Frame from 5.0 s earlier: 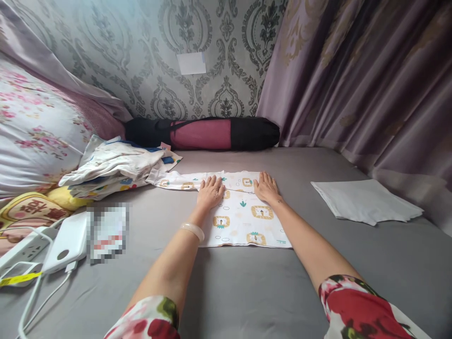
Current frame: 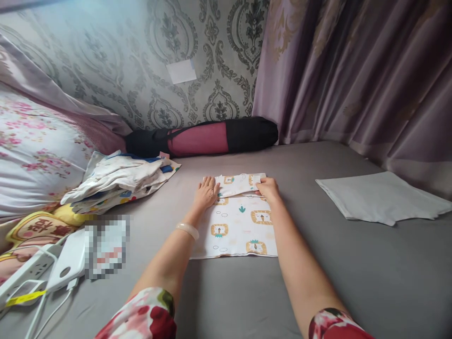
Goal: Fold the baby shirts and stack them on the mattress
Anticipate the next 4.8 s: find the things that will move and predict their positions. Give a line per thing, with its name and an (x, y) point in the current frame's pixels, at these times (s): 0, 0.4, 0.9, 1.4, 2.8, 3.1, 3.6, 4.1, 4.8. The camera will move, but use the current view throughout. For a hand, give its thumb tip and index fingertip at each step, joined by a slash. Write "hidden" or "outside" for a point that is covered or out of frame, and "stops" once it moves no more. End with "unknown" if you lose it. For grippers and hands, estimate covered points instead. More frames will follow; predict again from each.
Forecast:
left hand: (218, 184)/(214, 179) (226, 185)/(223, 178) (227, 185)/(221, 179) (219, 185)/(215, 178) (222, 186)/(220, 178) (225, 190)/(224, 180) (210, 187)/(212, 177) (212, 187)/(214, 178) (221, 187)/(221, 180)
right hand: (255, 184)/(254, 181) (253, 180)/(251, 175) (238, 188)/(240, 179) (243, 185)/(244, 178) (245, 185)/(249, 173) (237, 186)/(242, 175) (220, 186)/(221, 175) (215, 187)/(216, 178) (231, 186)/(230, 178)

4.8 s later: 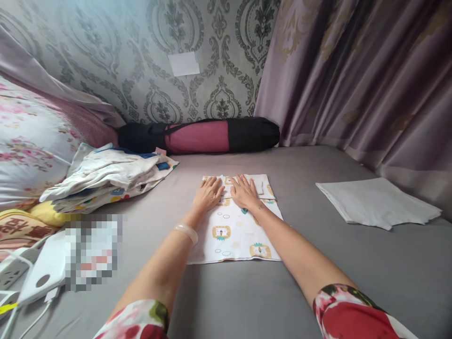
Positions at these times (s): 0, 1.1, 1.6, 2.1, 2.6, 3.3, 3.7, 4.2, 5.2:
white baby shirt with lion print: (237, 216) (237, 216) (237, 216) (237, 216) (238, 216) (239, 212) (243, 227) (242, 217) (239, 200)
left hand: (223, 187)/(221, 179) (224, 209)/(223, 194) (220, 216)/(219, 201) (198, 245)/(189, 237) (200, 248)/(192, 244) (194, 241)/(195, 231) (190, 263)/(197, 259) (196, 219)/(198, 218) (203, 188)/(203, 188)
right hand: (232, 187)/(231, 177) (246, 207)/(245, 193) (250, 219)/(248, 203) (293, 265)/(281, 246) (304, 254)/(295, 257) (306, 237)/(299, 233) (321, 265)/(309, 258) (297, 218)/(294, 218) (276, 188)/(270, 183)

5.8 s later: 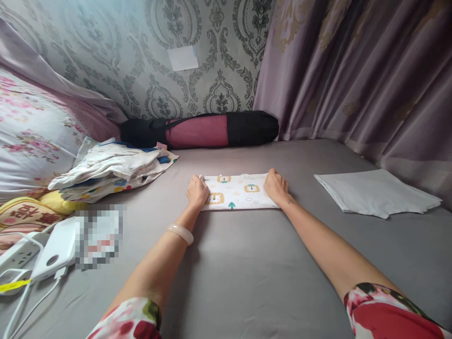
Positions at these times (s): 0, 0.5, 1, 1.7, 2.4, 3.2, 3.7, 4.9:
left hand: (202, 179)/(201, 181) (202, 181)/(203, 180) (232, 189)/(229, 180) (229, 190)/(225, 179) (221, 190)/(217, 181) (210, 192)/(207, 184) (209, 192)/(209, 184) (201, 188)/(203, 180)
right hand: (272, 179)/(270, 176) (270, 177)/(268, 176) (236, 189)/(234, 180) (237, 190)/(236, 180) (244, 188)/(245, 178) (258, 187)/(262, 177) (249, 184)/(254, 175) (218, 187)/(222, 177)

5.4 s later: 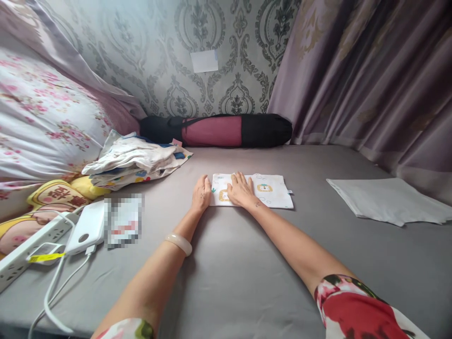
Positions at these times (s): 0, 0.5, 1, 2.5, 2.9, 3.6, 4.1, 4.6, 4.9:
left hand: (206, 179)/(209, 176) (205, 182)/(208, 175) (202, 186)/(206, 177) (229, 195)/(228, 184) (232, 198)/(229, 184) (234, 187)/(231, 182) (236, 186)/(232, 177) (224, 177)/(228, 179) (224, 178)/(227, 178)
right hand: (228, 184)/(232, 175) (222, 186)/(226, 176) (210, 187)/(212, 178) (248, 187)/(249, 178) (251, 187)/(250, 177) (260, 184)/(261, 176) (266, 184)/(270, 177) (273, 178)/(268, 180) (272, 179)/(268, 177)

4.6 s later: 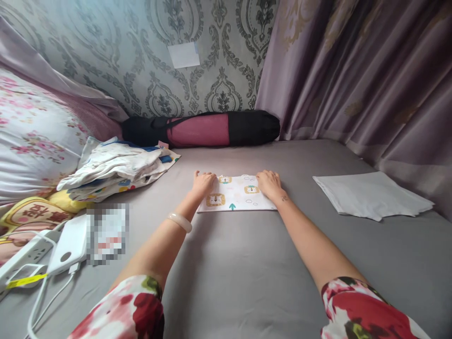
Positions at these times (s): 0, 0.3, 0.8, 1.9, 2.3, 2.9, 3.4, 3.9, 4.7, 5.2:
white baby shirt with lion print: (237, 193) (237, 194) (237, 193) (236, 162) (238, 190) (235, 195) stops
left hand: (211, 181)/(216, 182) (212, 180)/(216, 180) (212, 181)/(214, 179) (201, 152)/(207, 152) (201, 194)/(210, 195) (216, 198)/(218, 199) (234, 191)/(233, 181) (233, 190)/(232, 181) (230, 188)/(227, 179) (230, 189)/(225, 180)
right hand: (260, 179)/(256, 180) (259, 179)/(256, 176) (261, 180)/(257, 177) (273, 154)/(265, 152) (273, 194)/(264, 196) (257, 196)/(252, 197) (237, 193)/(234, 182) (238, 190)/(235, 181) (243, 189)/(243, 178) (248, 188)/(248, 178)

